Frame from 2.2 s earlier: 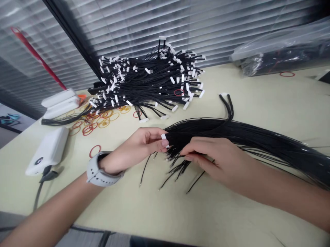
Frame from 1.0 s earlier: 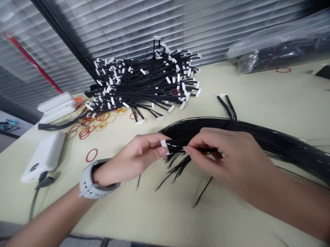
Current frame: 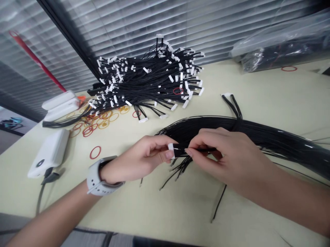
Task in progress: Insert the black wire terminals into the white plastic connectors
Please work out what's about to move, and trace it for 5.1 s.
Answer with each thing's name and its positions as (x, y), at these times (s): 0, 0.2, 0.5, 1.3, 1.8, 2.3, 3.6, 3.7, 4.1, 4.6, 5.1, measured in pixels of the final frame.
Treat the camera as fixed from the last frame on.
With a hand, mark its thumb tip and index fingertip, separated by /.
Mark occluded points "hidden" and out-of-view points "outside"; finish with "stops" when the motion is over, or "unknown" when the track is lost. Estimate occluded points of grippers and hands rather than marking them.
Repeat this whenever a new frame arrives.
black wire harness with white connectors: (172, 150) (172, 152) (172, 153) (175, 158) (176, 160) (171, 145) (164, 137) stops
black wire with metal terminal: (184, 150) (183, 152) (182, 154) (182, 156) (181, 158) hidden hidden hidden hidden hidden hidden
black wire with metal terminal: hidden hidden hidden hidden hidden hidden (186, 142) (186, 143) (192, 139) (194, 137) (195, 138)
left hand: (176, 152)/(181, 155) (178, 154)/(180, 158) (177, 155)/(179, 161) (181, 161)/(177, 169) (182, 164)/(177, 171) (176, 148)/(179, 150) (171, 139)/(172, 143) (170, 139)/(172, 145) (168, 137)/(170, 143) stops
right hand: (191, 148)/(193, 156) (191, 150)/(193, 158) (189, 151)/(193, 160) (189, 153)/(193, 162) (186, 156)/(191, 165) (200, 161)/(191, 168) (192, 141)/(184, 142) (191, 145)/(188, 148) (196, 139)/(193, 144) (202, 137)/(200, 142) (202, 137)/(202, 145)

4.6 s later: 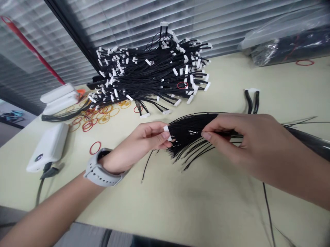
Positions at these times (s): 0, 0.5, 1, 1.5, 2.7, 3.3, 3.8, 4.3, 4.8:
black wire harness with white connectors: (168, 132) (168, 133) (168, 132) (170, 136) (177, 143) (178, 144) (178, 145) stops
black wire with metal terminal: (200, 134) (201, 135) (201, 136) (200, 137) (190, 145) (189, 147) (189, 149) (190, 152) (190, 154)
left hand: (173, 133)/(174, 138) (173, 133)/(172, 140) (174, 134)/(174, 139) (175, 138)/(180, 139) (182, 146)/(186, 147) (182, 147)/(186, 148) (184, 148)/(187, 150) (184, 147)/(187, 150) (185, 150)/(188, 151)
right hand: (209, 134)/(207, 140) (209, 135)/(208, 143) (210, 136)/(208, 144) (208, 139)/(209, 148) (198, 145)/(197, 154) (196, 148)/(196, 157) (197, 148)/(195, 157) (197, 148)/(193, 142) (194, 151)/(194, 155)

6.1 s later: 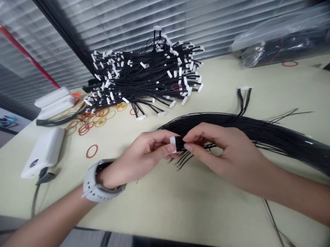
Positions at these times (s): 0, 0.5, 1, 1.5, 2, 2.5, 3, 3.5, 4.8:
black wire harness with white connectors: (173, 144) (173, 146) (177, 148) (182, 151) (172, 143) (169, 137) (174, 141) (176, 146) (176, 144)
left hand: (178, 147)/(183, 148) (177, 148)/(182, 149) (178, 151)/(186, 151) (165, 151)/(187, 151) (177, 142)/(179, 143) (174, 136)/(177, 139) (180, 143)/(182, 147) (181, 149)/(186, 149) (181, 146)/(185, 150)
right hand: (188, 145)/(185, 148) (187, 149)/(193, 154) (191, 152)/(201, 159) (196, 152)/(202, 161) (194, 147)/(200, 154) (191, 140)/(190, 143) (194, 143)/(188, 148) (191, 149)/(194, 156) (198, 150)/(193, 152)

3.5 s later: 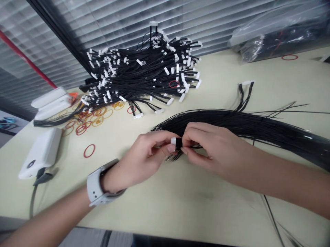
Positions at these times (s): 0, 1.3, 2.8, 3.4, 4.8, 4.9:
black wire harness with white connectors: (174, 143) (173, 141) (164, 135) stops
left hand: (178, 146)/(184, 146) (179, 143)/(182, 147) (169, 135)/(174, 136) (169, 135)/(174, 135) (169, 135)/(174, 137) (169, 135)/(174, 137)
right hand: (189, 146)/(191, 153) (195, 146)/(191, 149) (204, 156)/(187, 160) (202, 149)/(192, 151) (194, 141)/(189, 147) (194, 143)/(190, 148)

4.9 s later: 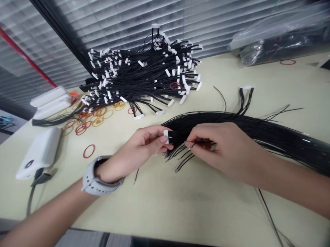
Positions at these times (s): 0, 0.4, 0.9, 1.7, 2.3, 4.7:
black wire harness with white connectors: (167, 137) (167, 137) (168, 137) (169, 140) (172, 143) (173, 96)
left hand: (170, 137)/(175, 139) (172, 138)/(177, 141) (173, 138)/(176, 143) (173, 141)/(178, 141) (177, 145)/(180, 148) (165, 107)/(178, 104)
right hand: (194, 145)/(191, 150) (191, 142)/(189, 149) (188, 138)/(180, 134) (188, 142)/(187, 147) (186, 142)/(186, 145) (299, 63)/(302, 56)

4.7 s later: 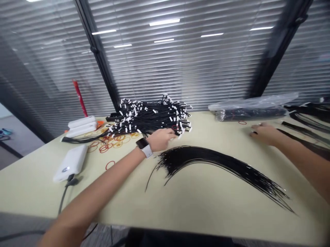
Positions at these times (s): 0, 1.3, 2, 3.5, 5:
black wire harness with white connectors: hidden (149, 135) (153, 153) (164, 157) (163, 153)
left hand: (171, 140)/(179, 139) (150, 138)/(153, 137) (157, 148)/(161, 148) (167, 161)/(168, 155) (165, 155)/(166, 153)
right hand: (246, 125)/(247, 122) (221, 113)/(220, 118) (178, 167)/(176, 174) (178, 159)/(176, 163) (179, 158)/(179, 162)

